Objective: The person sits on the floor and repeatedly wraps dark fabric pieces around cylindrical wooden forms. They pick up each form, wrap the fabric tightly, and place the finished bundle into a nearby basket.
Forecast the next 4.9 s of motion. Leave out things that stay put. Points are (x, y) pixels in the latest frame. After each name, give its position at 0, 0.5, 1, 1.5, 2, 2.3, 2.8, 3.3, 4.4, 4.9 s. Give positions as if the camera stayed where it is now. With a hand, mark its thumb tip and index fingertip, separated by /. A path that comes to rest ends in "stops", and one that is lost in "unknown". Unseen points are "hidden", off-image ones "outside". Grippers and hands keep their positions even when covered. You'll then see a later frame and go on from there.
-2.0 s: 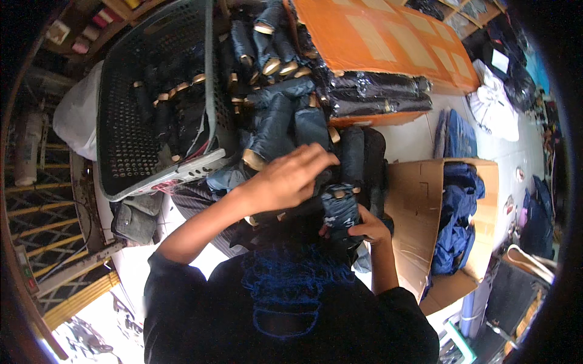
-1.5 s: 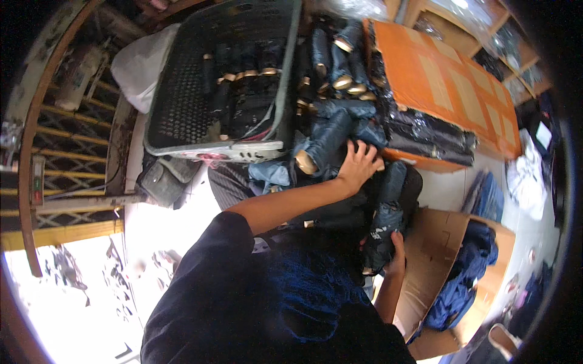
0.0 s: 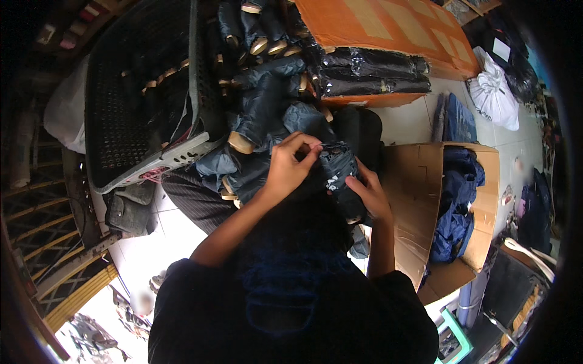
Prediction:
folded dark umbrella with wooden handle: (343, 180) (344, 182) (352, 181) (353, 182) (338, 192) (339, 192) (317, 194) (309, 169) (287, 145) (288, 135)
blue-grey fabric umbrella sleeve: (308, 123) (318, 138) (321, 130) (329, 122) (325, 135) (313, 126) (295, 129) (290, 123) (280, 130) (286, 122)
left hand: (319, 150)/(317, 146) (322, 162)/(323, 159) (325, 176)/(332, 174) (324, 171)/(331, 165) (303, 169)/(311, 161) (308, 170)/(301, 155) (318, 169)/(315, 158) (318, 166)/(315, 152) (319, 180)/(319, 157) (311, 164)/(309, 140)
right hand: (345, 182)/(341, 159) (342, 201)/(341, 162) (342, 196)/(348, 170) (338, 185)/(351, 169) (328, 174)/(341, 167) (328, 174)/(340, 164) (314, 171)/(329, 164) (307, 183)/(313, 167) (299, 182)/(299, 170) (292, 187)/(288, 172)

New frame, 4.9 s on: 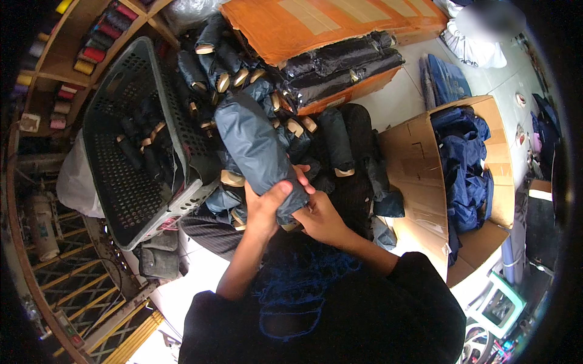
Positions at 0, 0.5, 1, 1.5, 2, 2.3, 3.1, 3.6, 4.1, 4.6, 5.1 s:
folded dark umbrella with wooden handle: (264, 162) (258, 175) (286, 125) (301, 138) stops
blue-grey fabric umbrella sleeve: (258, 151) (254, 172) (290, 119) (309, 132) stops
folded dark umbrella with wooden handle: hidden hidden hidden hidden hidden hidden hidden hidden (157, 153) (105, 163) (364, 172)
blue-grey fabric umbrella sleeve: hidden (378, 175) (370, 167) (357, 173) (308, 186) (276, 200) (293, 166) (236, 114) (273, 140) (265, 117) (265, 117)
left hand: (289, 183)/(288, 158) (257, 178)/(254, 154) (293, 133)/(284, 101) (342, 149)/(344, 138) (294, 162)/(290, 156) (276, 173)/(272, 170) (284, 194)/(277, 182) (185, 162)/(185, 154) (167, 157)/(156, 155) (130, 149)/(108, 144) (298, 162)/(306, 146)
right hand: (287, 206)/(281, 193) (289, 203)/(286, 182) (368, 167)/(376, 157) (360, 152)/(364, 153) (319, 157)/(324, 156) (302, 170)/(304, 169) (299, 102)/(318, 109) (239, 124)/(236, 116) (283, 149)/(278, 131) (289, 126)/(283, 122) (374, 150)/(349, 154)

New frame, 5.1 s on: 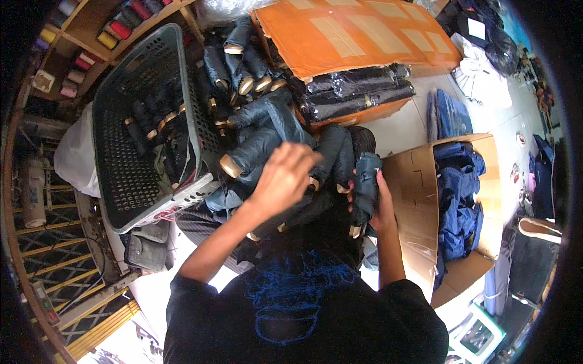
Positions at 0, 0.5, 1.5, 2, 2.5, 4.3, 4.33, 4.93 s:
folded dark umbrella with wooden handle: (365, 191) (339, 207) (336, 197) (331, 197) (331, 200) (303, 218) stops
blue-grey fabric umbrella sleeve: (284, 120) (280, 122) (307, 126) (295, 129) (278, 141) (259, 143) (255, 146) (246, 160)
left hand: (307, 173)/(318, 159) (301, 152)/(299, 147) (307, 188)/(306, 187) (311, 195)/(311, 193) (311, 199)/(310, 197) (277, 203)/(267, 172) (275, 202)/(260, 172) (277, 215)/(275, 189)
right hand: (377, 172)/(353, 173) (349, 202)/(332, 185) (328, 205)/(344, 165) (322, 208)/(335, 174) (323, 211)/(330, 179) (292, 222)/(296, 191) (292, 222)/(297, 190) (302, 224)/(302, 188)

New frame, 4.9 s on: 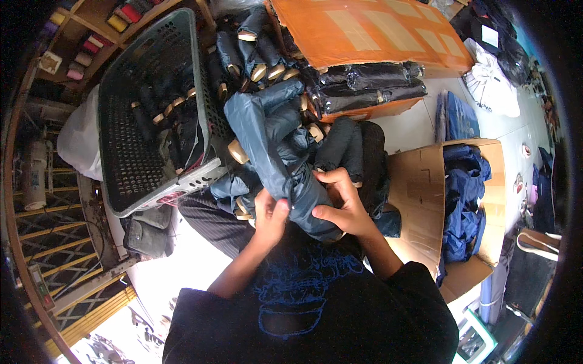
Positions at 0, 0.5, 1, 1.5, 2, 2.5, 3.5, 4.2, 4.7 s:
folded dark umbrella with wooden handle: (312, 206) (307, 209) (301, 213) (298, 211) (293, 208) (293, 204) (270, 184) (255, 173) (234, 163)
blue-grey fabric umbrella sleeve: (258, 146) (224, 183) (246, 155) (243, 157) (244, 153) (264, 147) (239, 145) (230, 152) (223, 151)
left hand: (286, 204)/(284, 178) (292, 217)/(280, 172) (296, 210)/(306, 177) (299, 204)/(289, 174) (295, 206)/(289, 175) (303, 200)/(299, 178) (275, 173)/(282, 162) (287, 178)/(277, 158) (237, 190)/(258, 154)
right hand: (311, 215)/(313, 179) (306, 227)/(306, 190) (296, 219)/(300, 195) (296, 221)/(296, 197) (297, 223)/(305, 183) (299, 200)/(296, 175) (281, 205)/(278, 170) (278, 201)/(285, 184) (294, 179)/(275, 170)

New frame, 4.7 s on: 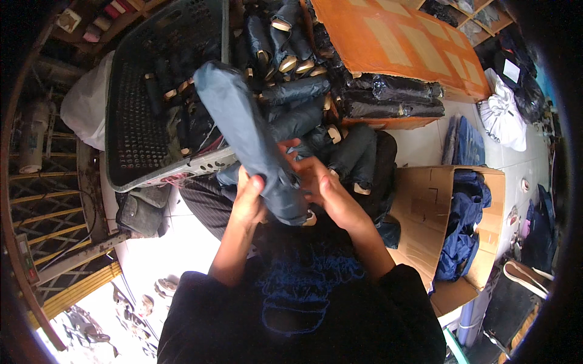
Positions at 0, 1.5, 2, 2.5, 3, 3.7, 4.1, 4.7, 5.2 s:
folded dark umbrella with wooden handle: (258, 153) (267, 151) (269, 152) (251, 139) (261, 153) (309, 120) (302, 98) (286, 98) (286, 98)
blue-grey fabric umbrella sleeve: (248, 138) (255, 134) (257, 137) (242, 127) (255, 148) (311, 111) (308, 96) (289, 98) (289, 98)
blue-grey fabric umbrella sleeve: hidden hidden hidden hidden hidden hidden (380, 211) (373, 194) (316, 157)
left hand: (259, 182)/(282, 147) (298, 184)/(302, 153) (316, 194)/(307, 165) (282, 164)/(281, 134) (284, 186)/(296, 143) (316, 139)/(297, 91) (281, 110)/(293, 84) (351, 194)/(359, 169) (270, 159)/(261, 166)
right hand: (318, 179)/(294, 166) (302, 208)/(287, 181) (298, 200)/(296, 171) (286, 197)/(283, 187) (293, 190)/(296, 160) (313, 197)/(322, 171) (380, 230)/(387, 220) (388, 224)/(395, 218) (361, 170)/(351, 161)

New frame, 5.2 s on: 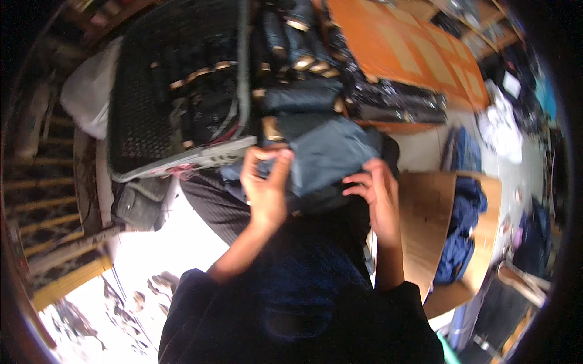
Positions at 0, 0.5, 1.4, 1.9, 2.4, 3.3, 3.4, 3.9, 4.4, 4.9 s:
blue-grey fabric umbrella sleeve: (330, 155) (311, 119) (315, 133) (319, 159) (330, 162) (353, 168) (358, 171) (356, 174) (349, 170) (350, 168)
folded dark umbrella with wooden handle: hidden hidden (219, 40) (376, 179) (367, 217) (355, 233) (355, 236) (355, 232) (356, 226) (368, 215)
left hand: (287, 153)/(278, 159) (209, 90)/(210, 84) (211, 45)/(216, 52) (356, 215)/(358, 185) (301, 180)/(311, 158) (337, 199)/(336, 194) (340, 198)/(335, 196) (338, 205)/(333, 199) (337, 216)/(337, 208) (354, 213)/(352, 208)
right hand: (374, 170)/(364, 161) (346, 92)/(340, 82) (331, 112)/(330, 98) (409, 156)/(370, 138) (382, 198)/(357, 201) (358, 231)/(355, 201) (355, 237)/(353, 203) (359, 227)/(359, 206) (350, 226)/(362, 202) (349, 217)/(374, 195)

